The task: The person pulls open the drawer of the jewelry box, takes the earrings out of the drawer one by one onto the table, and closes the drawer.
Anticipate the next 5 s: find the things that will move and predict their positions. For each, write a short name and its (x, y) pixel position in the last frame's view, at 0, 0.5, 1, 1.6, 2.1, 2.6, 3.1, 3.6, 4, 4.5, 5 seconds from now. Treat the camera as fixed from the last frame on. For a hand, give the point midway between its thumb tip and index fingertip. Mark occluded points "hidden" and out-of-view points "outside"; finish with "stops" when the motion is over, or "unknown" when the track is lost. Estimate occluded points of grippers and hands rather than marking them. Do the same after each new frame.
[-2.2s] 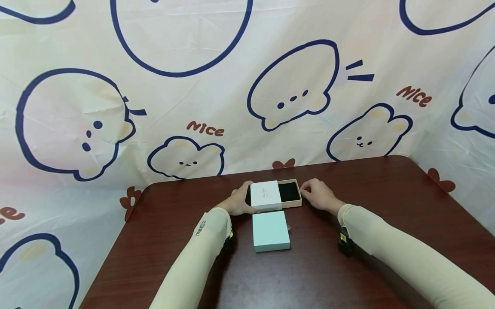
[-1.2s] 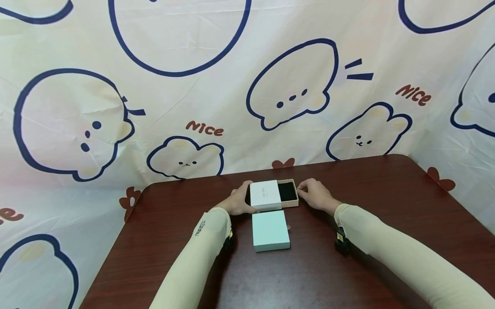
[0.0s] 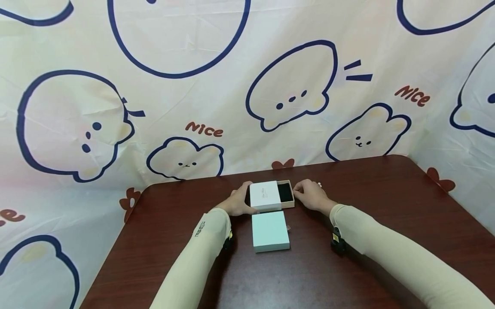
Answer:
right hand: (288, 192) (287, 193) (286, 193) (285, 193) (283, 193) (281, 194) (279, 195) (278, 195) stops

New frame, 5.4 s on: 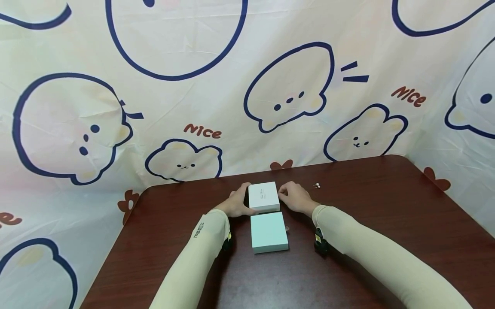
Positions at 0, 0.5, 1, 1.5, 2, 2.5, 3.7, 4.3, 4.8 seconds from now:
left hand: (250, 197) (249, 197) (250, 196) (249, 195) (246, 194) (244, 195) (236, 200) (237, 205) (242, 210)
right hand: (273, 196) (272, 195) (273, 195) (273, 196) (277, 194) (281, 194) (286, 203) (287, 210) (289, 219)

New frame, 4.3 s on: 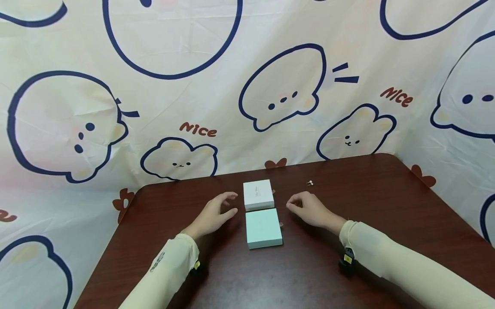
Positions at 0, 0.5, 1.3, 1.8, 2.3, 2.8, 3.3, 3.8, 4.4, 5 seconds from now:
left hand: (232, 202) (237, 207) (241, 216) (243, 223) (245, 225) (247, 226) stops
right hand: (281, 207) (283, 215) (281, 224) (278, 226) stops

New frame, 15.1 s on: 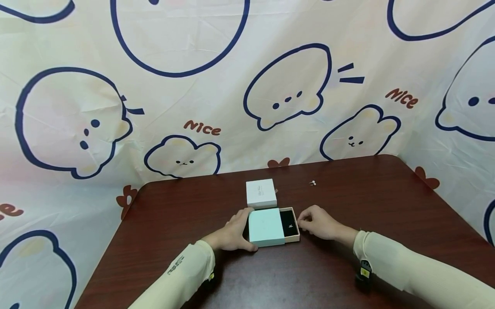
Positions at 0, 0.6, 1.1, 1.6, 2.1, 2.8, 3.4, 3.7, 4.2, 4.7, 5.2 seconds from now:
right hand: (294, 225) (294, 225) (296, 225) (297, 225) (298, 225) (301, 224) (302, 224) (302, 223) (304, 223) (307, 223) (309, 223)

